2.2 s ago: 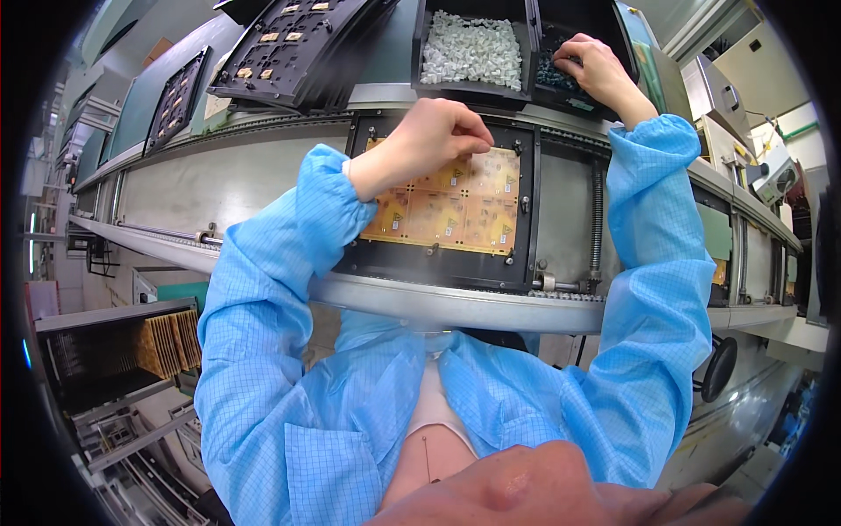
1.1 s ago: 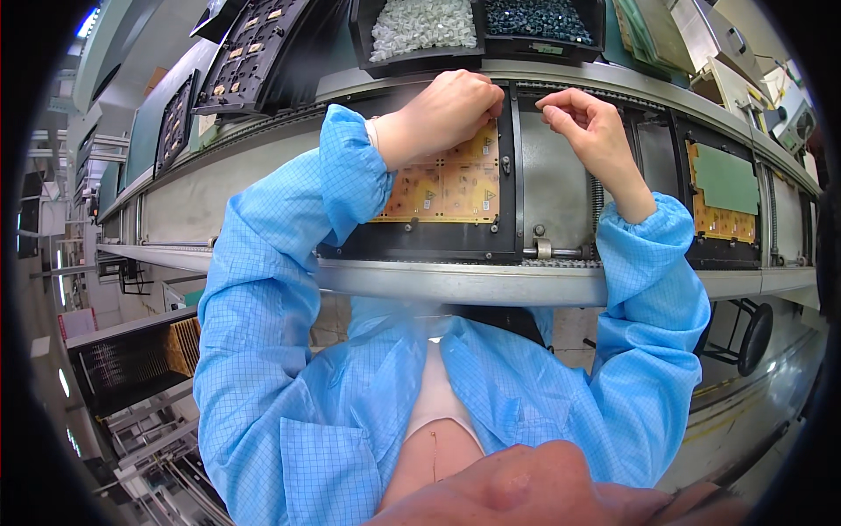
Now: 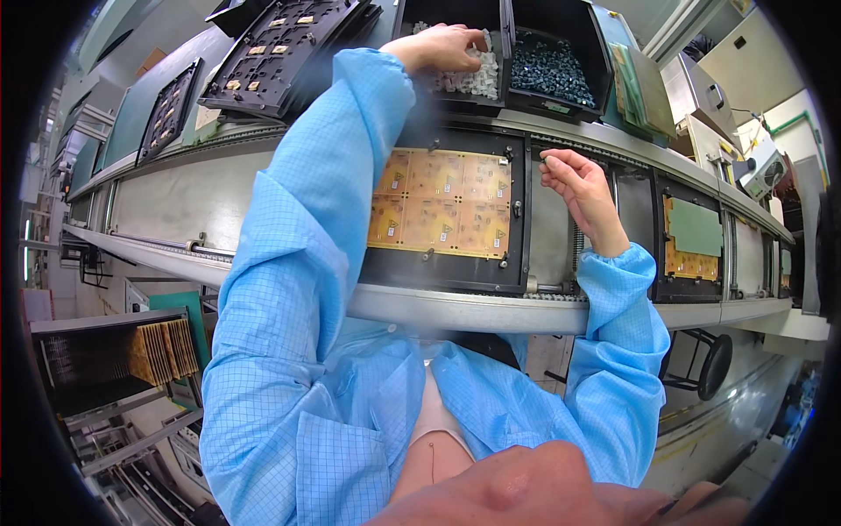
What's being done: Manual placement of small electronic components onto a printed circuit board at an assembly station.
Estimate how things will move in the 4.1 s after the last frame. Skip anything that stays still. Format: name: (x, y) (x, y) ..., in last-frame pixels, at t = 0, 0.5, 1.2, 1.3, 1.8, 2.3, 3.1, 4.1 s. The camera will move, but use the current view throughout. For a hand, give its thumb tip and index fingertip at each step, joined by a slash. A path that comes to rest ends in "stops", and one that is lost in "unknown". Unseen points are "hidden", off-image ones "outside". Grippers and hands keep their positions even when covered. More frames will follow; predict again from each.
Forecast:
small dark capacitor: (542, 161) (538, 164) (539, 166) (534, 167) (522, 170) (522, 169) (534, 176) (534, 176)
small white connector: hidden hidden hidden hidden hidden hidden (456, 75) (529, 210)
left hand: (471, 64)/(482, 44) (464, 43)/(463, 28) (461, 56)/(462, 50) (461, 63)/(461, 52) (461, 45)/(465, 43) (466, 37)/(470, 36) (458, 79)/(461, 75) (515, 205)/(516, 200)

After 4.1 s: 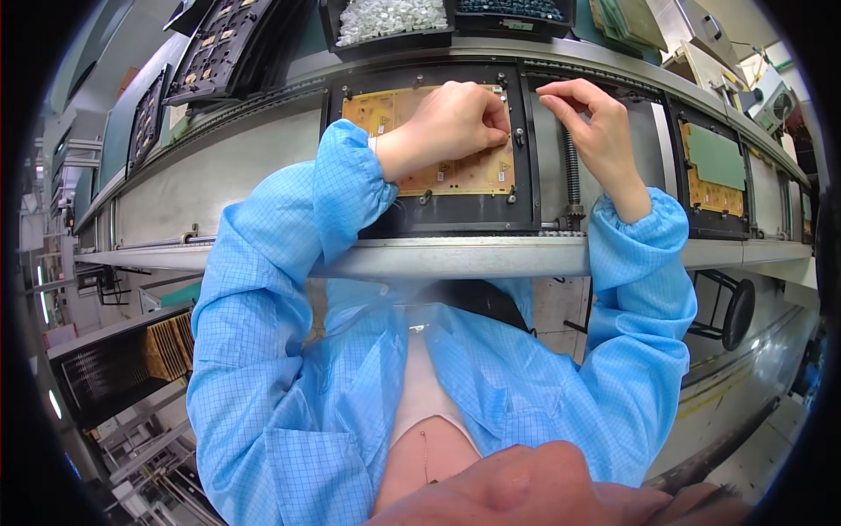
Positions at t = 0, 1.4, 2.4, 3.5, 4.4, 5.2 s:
small white connector: (507, 137) (481, 138) stops
small dark capacitor: (539, 95) (545, 127) (497, 144) (479, 147) stops
small white connector: hidden hidden hidden hidden (373, 83) (423, 88)
left hand: (496, 136)/(497, 132) (413, 22)/(404, 17) (414, 1)/outside (404, 8)/(410, 7) (403, 89)/(405, 83) (428, 90)/(428, 85)
right hand: (549, 97)/(543, 89) (563, 129)/(554, 124) (541, 148)/(539, 140) (571, 142)/(569, 125) (532, 3)/outside outside

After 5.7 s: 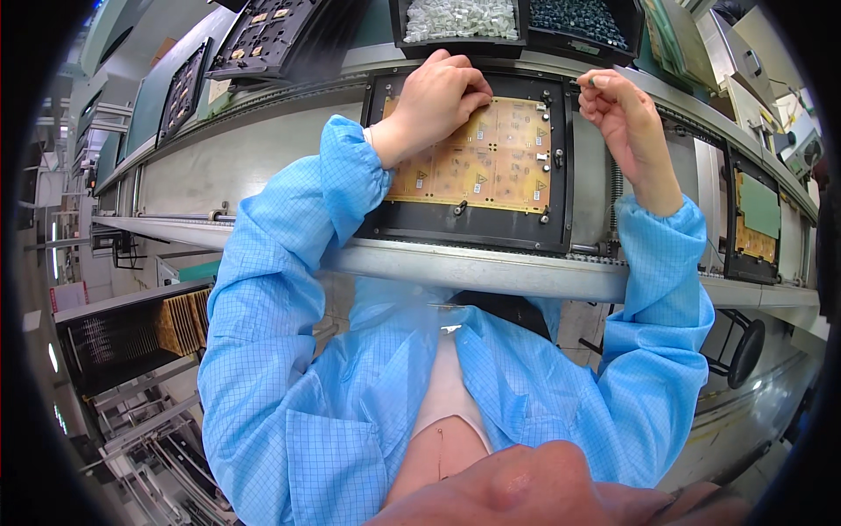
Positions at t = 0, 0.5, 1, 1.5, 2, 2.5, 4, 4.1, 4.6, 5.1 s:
small dark capacitor: (581, 80) (577, 99) (555, 106) (509, 111) (508, 110) (514, 112) (509, 121) stops
small white connector: hidden hidden hidden (437, 59) (422, 106) (424, 105) (508, 159) (509, 161) (514, 162) (519, 162)
small dark capacitor: hidden hidden hidden hidden hidden hidden (550, 91) (551, 105) (555, 130) (552, 152)
left hand: (484, 97)/(481, 96) (476, 54)/(474, 52) (483, 34)/(470, 26) (471, 55)/(466, 47) (460, 100)/(462, 98) (463, 100)/(467, 101) (505, 153)/(506, 144) (504, 151)/(507, 143) (508, 154)/(508, 150) (454, 26)/(444, 26)
right hand: (600, 77)/(580, 78) (591, 95)/(571, 98) (580, 102)/(563, 103) (541, 115)/(535, 110) (543, 107)/(549, 102) (544, 111)/(556, 108) (567, 94)/(559, 81) (568, 108)/(560, 94) (567, 131)/(560, 123) (569, 152)/(554, 142)

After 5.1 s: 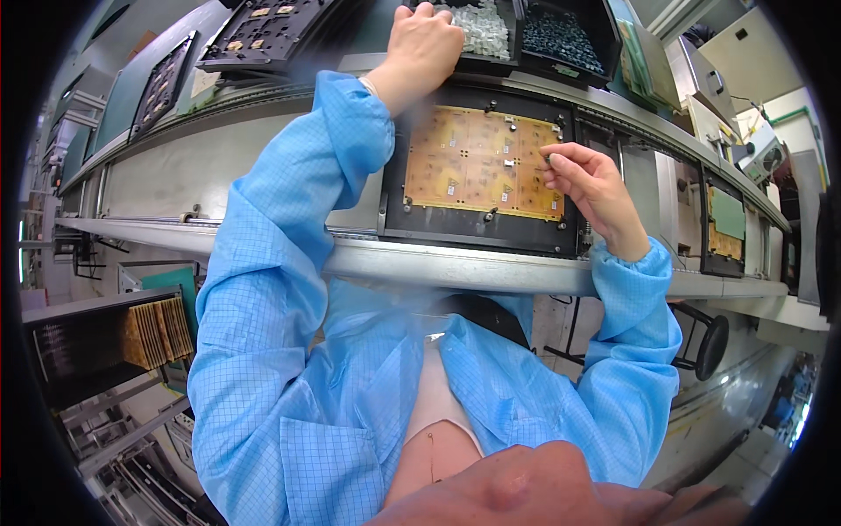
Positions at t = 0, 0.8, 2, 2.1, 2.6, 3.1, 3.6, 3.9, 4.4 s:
small dark capacitor: (547, 156) (525, 170) (530, 175) stops
small white connector: hidden (464, 75) (457, 105) (457, 110) (466, 111) (480, 113) stops
small dark capacitor: hidden hidden hidden hidden hidden (556, 76) (529, 114) (523, 120) (515, 116)
left hand: (457, 42)/(446, 41) (473, 77)/(475, 69) (458, 108)/(462, 103) (458, 112)/(459, 109) (466, 116)/(469, 110) (472, 114)/(472, 108) (474, 111)/(473, 109) (472, 129)/(473, 122) (417, 50)/(413, 53)
right hand: (557, 159)/(542, 151) (543, 172)/(542, 166) (585, 60)/(585, 53) (577, 43)/(575, 34) (565, 27)/(575, 28) (562, 76)/(564, 74) (538, 117)/(533, 110) (531, 123)/(525, 115) (527, 117)/(515, 114)

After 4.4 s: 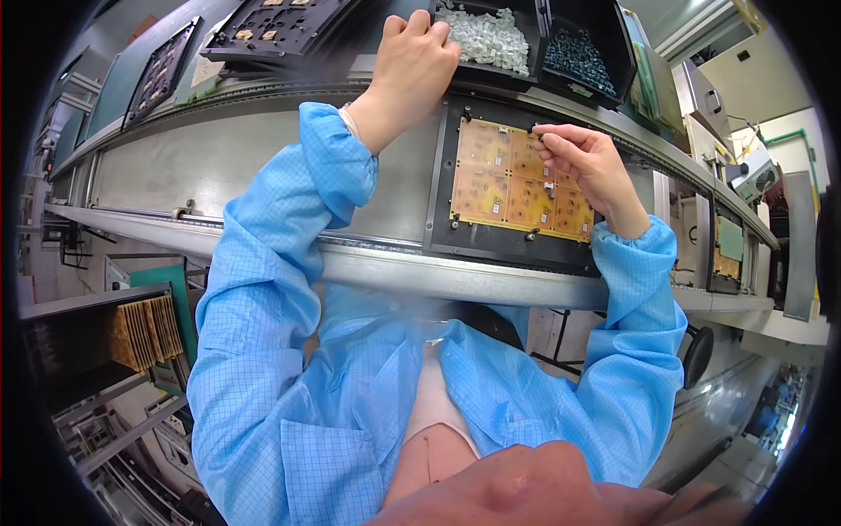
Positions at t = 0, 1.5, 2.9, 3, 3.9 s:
small dark capacitor: (539, 135) (474, 129) hidden hidden (470, 138)
small white connector: hidden hidden (512, 167) (516, 169) (462, 177)
small dark capacitor: hidden hidden (553, 74) (558, 92) (510, 180)
left hand: (446, 58)/(442, 60) (457, 19)/(460, 14) (499, 165)/(505, 160) (502, 166)/(506, 160) (492, 162)/(491, 158)
right hand: (549, 137)/(536, 132) (533, 145)/(527, 134) (563, 74)/(555, 66) (564, 89)/(558, 76) (536, 184)/(531, 166)

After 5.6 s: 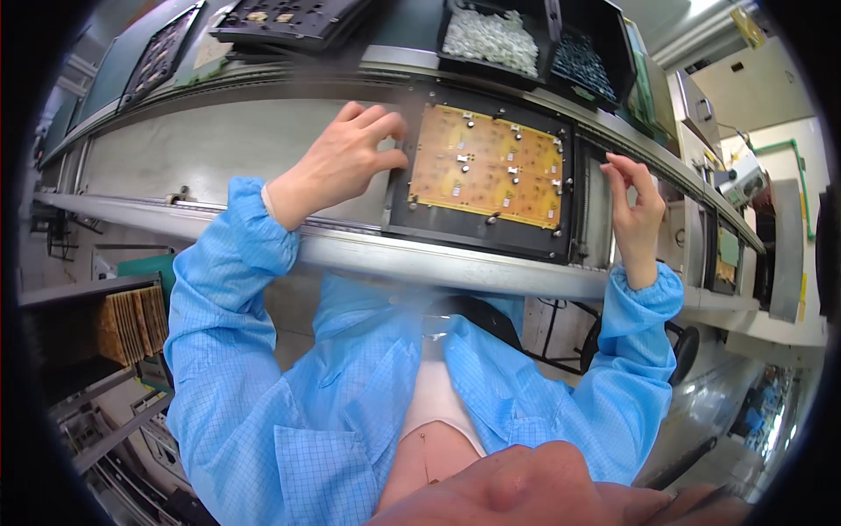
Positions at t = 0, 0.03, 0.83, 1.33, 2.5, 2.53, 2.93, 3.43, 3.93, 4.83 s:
pale green cover plate: hidden hidden outside (232, 20) (423, 156) (424, 157) (429, 160) (458, 171) (516, 200) (467, 172)
left hand: (383, 163)/(402, 167) (377, 161)/(395, 166) (266, 21)/(237, 20) (228, 37)/(206, 27) (359, 179)/(417, 124) (360, 180)/(417, 125) (366, 183)/(426, 131) (396, 194)/(449, 142) (452, 217)/(495, 158) (370, 195)/(377, 165)
right hand: (612, 171)/(611, 157) (618, 172)/(616, 159) (588, 165)/(584, 158) (593, 176)/(587, 168) (539, 176)/(532, 166) (539, 177)/(532, 168) (535, 185)/(528, 175) (547, 178)/(541, 168) (533, 162)/(534, 152) (568, 216)/(571, 202)

